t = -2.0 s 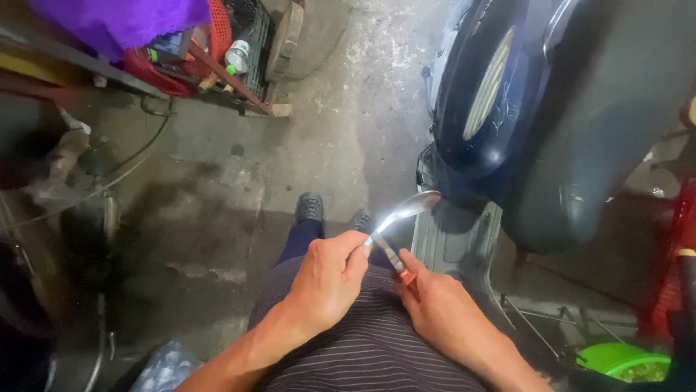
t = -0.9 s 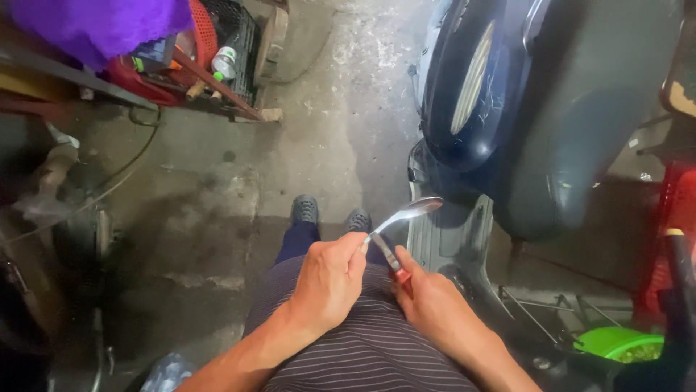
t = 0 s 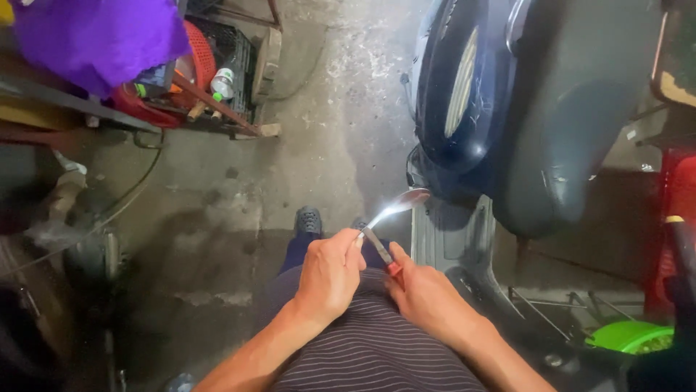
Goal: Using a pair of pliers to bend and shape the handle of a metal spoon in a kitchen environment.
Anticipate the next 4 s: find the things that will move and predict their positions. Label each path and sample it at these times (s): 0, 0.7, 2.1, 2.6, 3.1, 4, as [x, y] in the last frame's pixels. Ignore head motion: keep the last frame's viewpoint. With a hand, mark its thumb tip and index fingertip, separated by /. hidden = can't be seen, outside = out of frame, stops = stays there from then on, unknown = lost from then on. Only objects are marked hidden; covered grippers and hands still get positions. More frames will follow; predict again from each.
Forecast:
metal spoon: [389, 211] [390, 211] [334, 214] [364, 234] [372, 267] [370, 232]
red-handled pliers: [390, 265] [400, 272] [453, 222] [444, 216] [442, 220] [430, 253]
left hand: [356, 240]/[355, 266] [363, 252]/[361, 278] [356, 211]/[362, 213] [375, 245]/[385, 229] [386, 259]/[402, 267] [374, 217]/[393, 215]
right hand: [387, 281]/[388, 273] [398, 284]/[394, 253] [425, 237]/[424, 229] [411, 241]/[416, 220] [409, 239]/[444, 249] [420, 246]/[405, 240]

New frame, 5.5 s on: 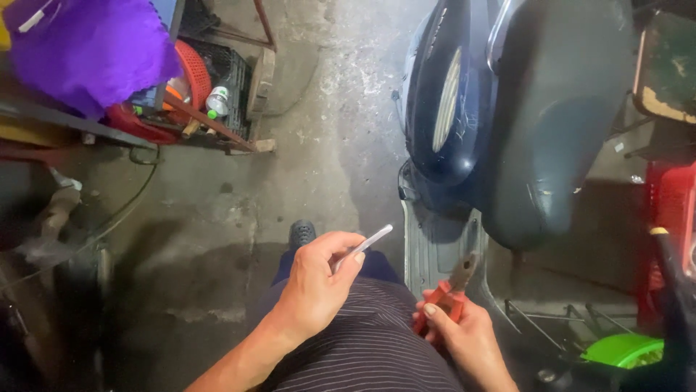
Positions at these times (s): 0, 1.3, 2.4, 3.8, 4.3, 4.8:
metal spoon: [353, 252] [371, 257] [382, 281] [381, 249] stops
red-handled pliers: [449, 294] [414, 288] [440, 284] [411, 286] stops
left hand: [358, 256]/[370, 250] [374, 262]/[381, 255] [395, 302]/[400, 289] [374, 260]/[388, 255] [378, 259]/[391, 256] [381, 254]/[391, 256]
right hand: [427, 304]/[423, 300] [403, 294]/[396, 287] [425, 295]/[401, 273] [401, 294]/[393, 269] [402, 290]/[397, 286] [395, 291]/[398, 291]

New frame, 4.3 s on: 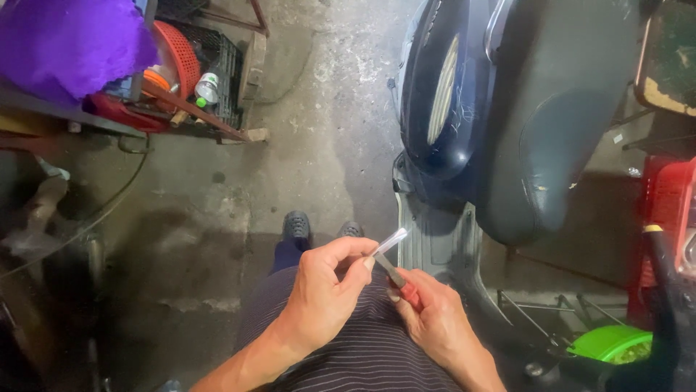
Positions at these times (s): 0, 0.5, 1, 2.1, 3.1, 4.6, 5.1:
metal spoon: [376, 252] [377, 250] [380, 256] [362, 267] [338, 304] [350, 249] [352, 249]
red-handled pliers: [406, 289] [404, 287] [408, 294] [397, 299] [410, 240] [398, 278] [395, 277]
left hand: [367, 262]/[381, 259] [370, 257]/[381, 259] [373, 264]/[385, 266] [360, 273]/[369, 275] [362, 278]/[369, 295] [340, 260]/[366, 234] [337, 260]/[361, 232]
right hand: [392, 292]/[387, 287] [385, 293]/[389, 292] [387, 295]/[399, 302] [389, 311]/[390, 279] [372, 262]/[379, 234] [392, 290]/[393, 257] [387, 285]/[391, 251]

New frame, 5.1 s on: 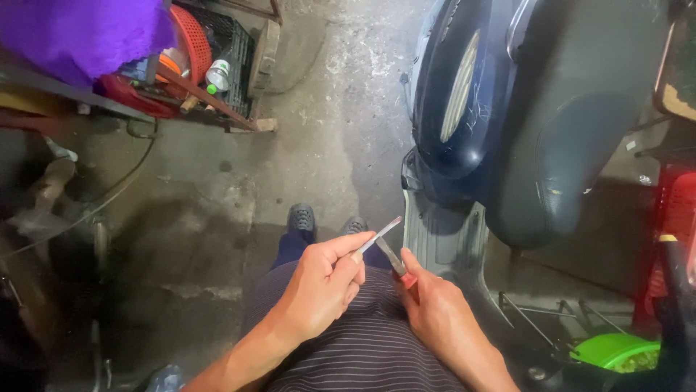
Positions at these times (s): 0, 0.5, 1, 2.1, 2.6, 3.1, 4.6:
metal spoon: [365, 246] [364, 240] [367, 231] [386, 265] [385, 277] [341, 264] [379, 265]
red-handled pliers: [406, 277] [399, 269] [393, 267] [461, 252] [475, 256] [431, 277] [414, 286]
left hand: [352, 258]/[376, 230] [354, 249]/[371, 223] [352, 262]/[363, 224] [380, 271]/[381, 254] [383, 294]/[379, 265] [360, 264]/[349, 282] [383, 271]/[385, 263]
right hand: [397, 284]/[402, 250] [391, 275]/[382, 270] [388, 275]/[402, 291] [414, 260]/[421, 228] [427, 268]/[434, 239] [421, 278]/[396, 275] [398, 288]/[403, 243]

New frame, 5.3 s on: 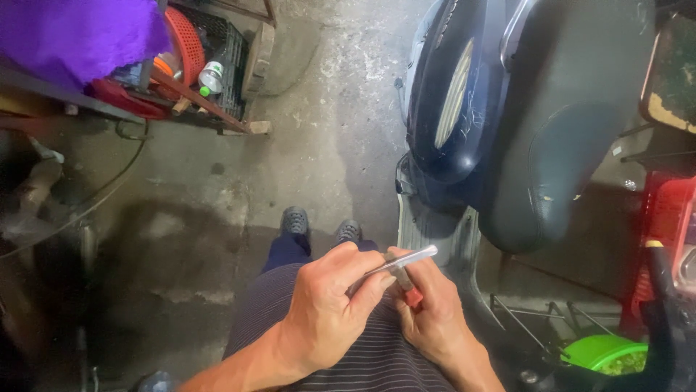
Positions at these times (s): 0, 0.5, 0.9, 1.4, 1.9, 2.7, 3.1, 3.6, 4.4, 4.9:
metal spoon: [381, 269] [378, 273] [378, 275] [374, 276] [345, 268] [364, 271] [372, 237] [424, 222] [446, 69] outside
red-handled pliers: [411, 292] [408, 297] [408, 302] [404, 303] [433, 271] [435, 246] [457, 235] [504, 265] [499, 147] outside
left hand: [385, 270]/[397, 271] [384, 278]/[382, 283] [382, 281]/[374, 294] [379, 282]/[373, 290] [346, 276]/[352, 271] [359, 276]/[354, 276] [348, 235]/[342, 200] [437, 212]/[414, 171] [463, 63]/[464, 5] outside
right hand: [398, 285]/[392, 255] [394, 298]/[392, 257] [391, 299]/[391, 262] [387, 301]/[384, 265] [420, 277]/[424, 251] [394, 255]/[404, 222] [427, 236]/[436, 216] [457, 263]/[484, 228] [466, 141]/[479, 122] outside

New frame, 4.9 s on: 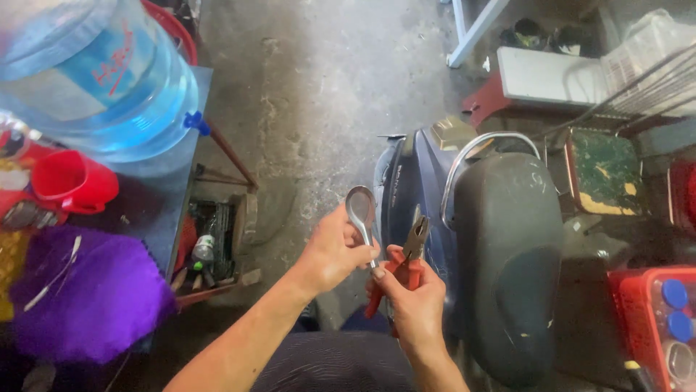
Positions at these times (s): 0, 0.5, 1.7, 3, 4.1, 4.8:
metal spoon: [363, 222] [378, 164] outside outside outside outside
red-handled pliers: [405, 264] [428, 189] [441, 15] outside outside outside
left hand: [375, 250]/[375, 225] [379, 161]/[384, 152] outside outside outside outside
right hand: [378, 267]/[387, 252] [404, 190]/[413, 181] [428, 9]/[427, 20] outside outside outside

